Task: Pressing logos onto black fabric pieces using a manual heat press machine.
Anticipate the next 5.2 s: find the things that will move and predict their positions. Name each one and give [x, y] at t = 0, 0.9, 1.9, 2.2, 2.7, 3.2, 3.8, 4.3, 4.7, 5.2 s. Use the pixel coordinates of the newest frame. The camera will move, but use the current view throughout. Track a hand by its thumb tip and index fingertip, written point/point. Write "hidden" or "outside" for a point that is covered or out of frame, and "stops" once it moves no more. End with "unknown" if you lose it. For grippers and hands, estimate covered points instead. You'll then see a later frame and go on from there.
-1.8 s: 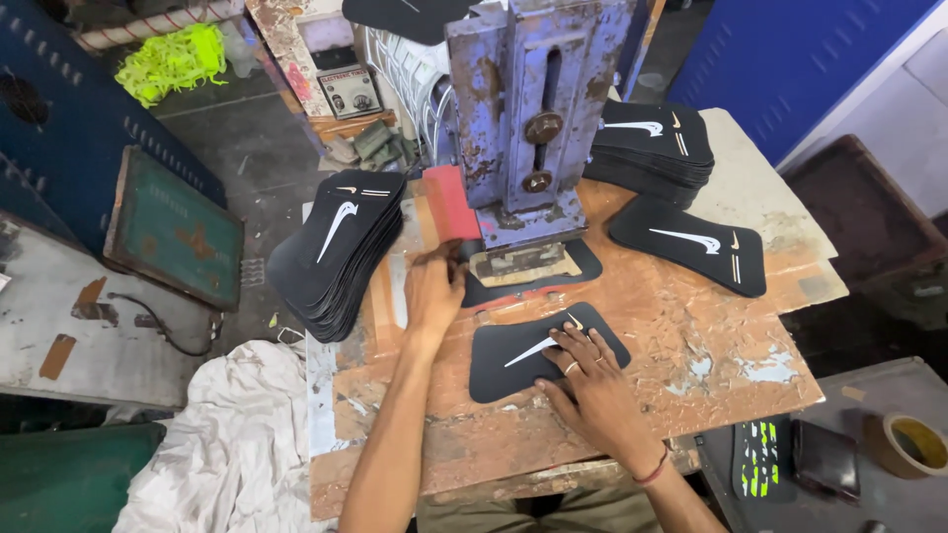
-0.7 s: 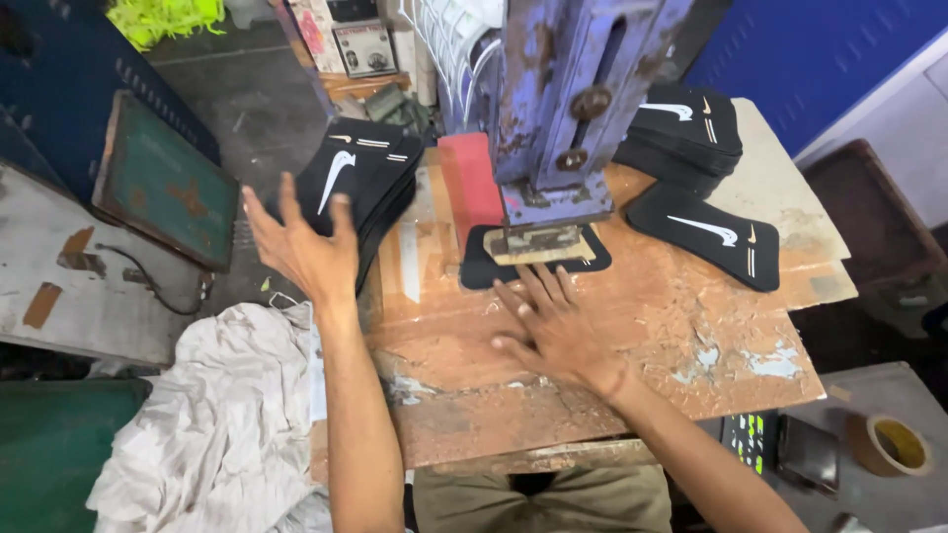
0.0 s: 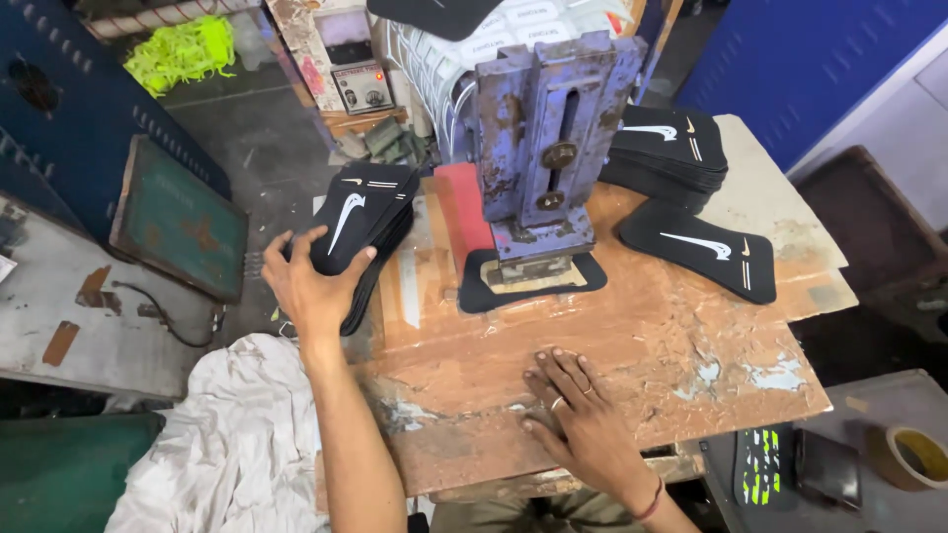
black fabric piece with white logo: [532, 280] [532, 280] [532, 280] [536, 274] [429, 221] [331, 227] [344, 225] stops
black fabric piece with white logo: [699, 249] [600, 344] [550, 358] [547, 361] [548, 363] [536, 309] [531, 279] stops
left hand: [372, 253]/[322, 232] [362, 242]/[313, 226] [468, 282]/[463, 259] [472, 273]/[466, 248] [382, 237]/[387, 222] [291, 260]/[269, 222] [373, 254]/[324, 227] stops
right hand: [529, 423]/[532, 374] [617, 378]/[621, 342] [553, 390]/[561, 358] [553, 391]/[561, 359] [554, 390]/[562, 359] [498, 397]/[502, 332] [504, 384]/[505, 326] [529, 421]/[532, 374] [564, 393]/[566, 359] [680, 336]/[685, 320]

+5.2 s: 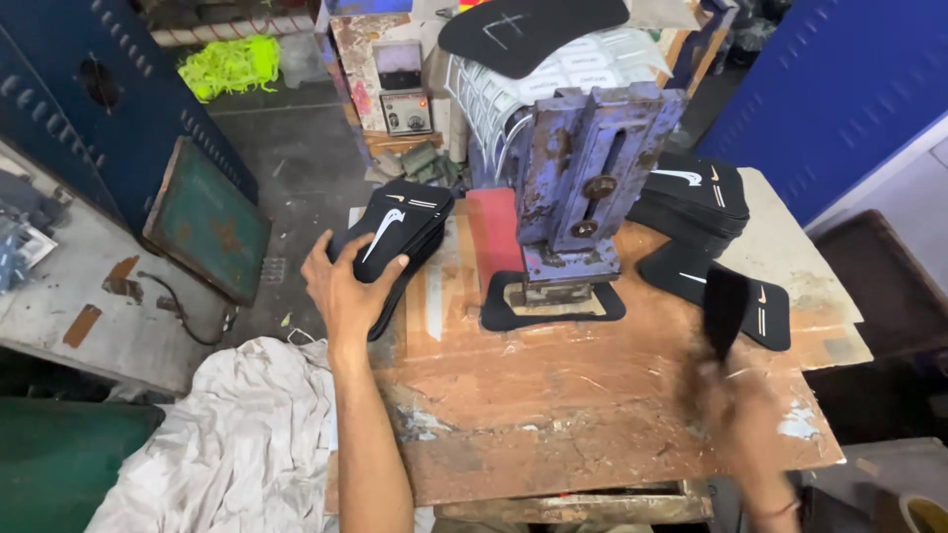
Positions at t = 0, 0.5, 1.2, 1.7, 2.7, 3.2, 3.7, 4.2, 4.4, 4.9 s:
black fabric piece with white logo: [552, 301] [552, 301] [561, 300] [427, 220] [392, 230] stops
black fabric piece with white logo: [724, 311] [567, 384] [574, 385] [563, 306] stops
black fabric piece with white logo: [708, 292] [708, 292] [708, 292] [708, 292] [708, 292] [708, 292] [735, 292] [593, 377] stops
left hand: [403, 261]/[370, 234] [443, 243]/[433, 222] [498, 291]/[495, 273] [381, 241]/[385, 227] [411, 246]/[370, 222] [413, 250]/[371, 225] [415, 255]/[377, 231] [420, 235]/[402, 215] [442, 242]/[428, 218] [496, 288]/[494, 269]
right hand: [698, 373]/[703, 359] [570, 414]/[585, 373] [527, 459]/[545, 400] [513, 374]/[523, 316] [547, 438]/[551, 390] [548, 439]/[554, 390] [712, 321]/[743, 289] [580, 416]/[592, 384] stops

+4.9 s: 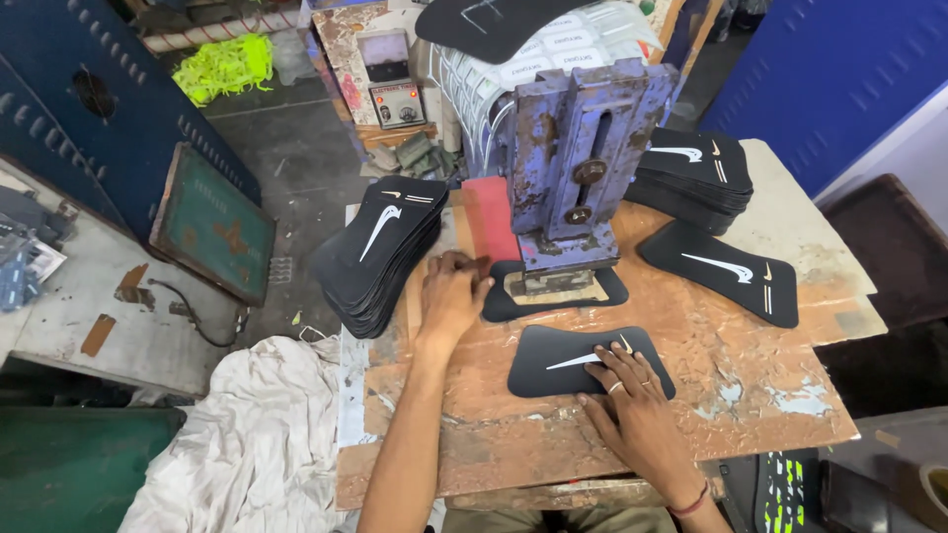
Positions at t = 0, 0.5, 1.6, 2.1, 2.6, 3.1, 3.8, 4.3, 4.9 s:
black fabric piece with white logo: [554, 290] [554, 287] [369, 227] stops
black fabric piece with white logo: [588, 361] [586, 364] [548, 288] [548, 288] [548, 288] [548, 288] [548, 288] [549, 290] [404, 218]
black fabric piece with white logo: [720, 269] [720, 269] [720, 269] [720, 269] [720, 269] [631, 349] [568, 367] [573, 372] [546, 288]
left hand: [487, 282]/[483, 263] [493, 282]/[488, 262] [383, 249]/[339, 223] [398, 253]/[356, 234] [397, 257]/[354, 237] [396, 257]/[351, 234] [471, 271]/[463, 246] [490, 284]/[485, 267] [346, 241]/[345, 226]
right hand: [585, 401]/[592, 369] [584, 404]/[590, 370] [514, 386]/[516, 331] [548, 429]/[548, 378] [611, 378]/[619, 332] [641, 379]/[649, 343] [576, 401]/[589, 371] [520, 463]/[532, 395] [498, 367]/[505, 308]

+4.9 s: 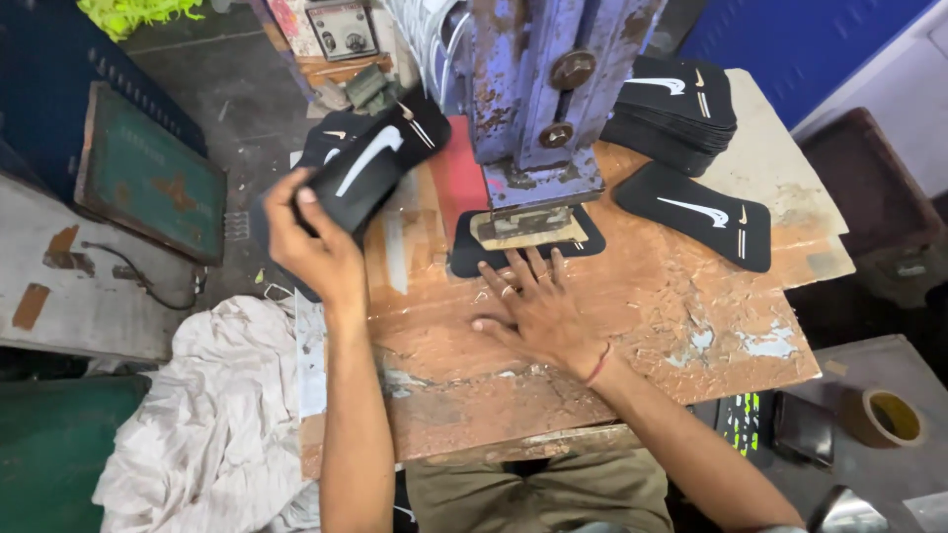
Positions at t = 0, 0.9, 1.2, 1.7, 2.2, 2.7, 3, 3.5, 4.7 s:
black fabric piece with white logo: [367, 163] [325, 151] [319, 154] [329, 186] [329, 186] [329, 186] [329, 186] [329, 186] hidden
black fabric piece with white logo: [527, 241] [525, 240] [525, 240] [525, 240] [525, 240] [525, 240] [527, 243] [455, 206] [322, 166]
black fabric piece with white logo: [695, 213] [695, 213] [695, 213] [690, 220] [555, 317] [556, 324] [558, 318] [535, 298] [523, 241]
left hand: [304, 191]/[303, 173] [261, 196]/[243, 176] [260, 201]/[237, 176] [361, 200]/[302, 177] [359, 204]/[307, 186] [446, 220]/[439, 195] [461, 245]/[452, 225] [421, 203]/[425, 194] [248, 212]/[232, 193]
right hand: [477, 324]/[484, 262] [515, 391]/[518, 341] [521, 389]/[523, 340] [691, 264]/[690, 246] [550, 348]/[562, 317] [551, 355]/[562, 322] [549, 352]/[561, 321] [494, 389]/[501, 323] [525, 397]/[523, 346]

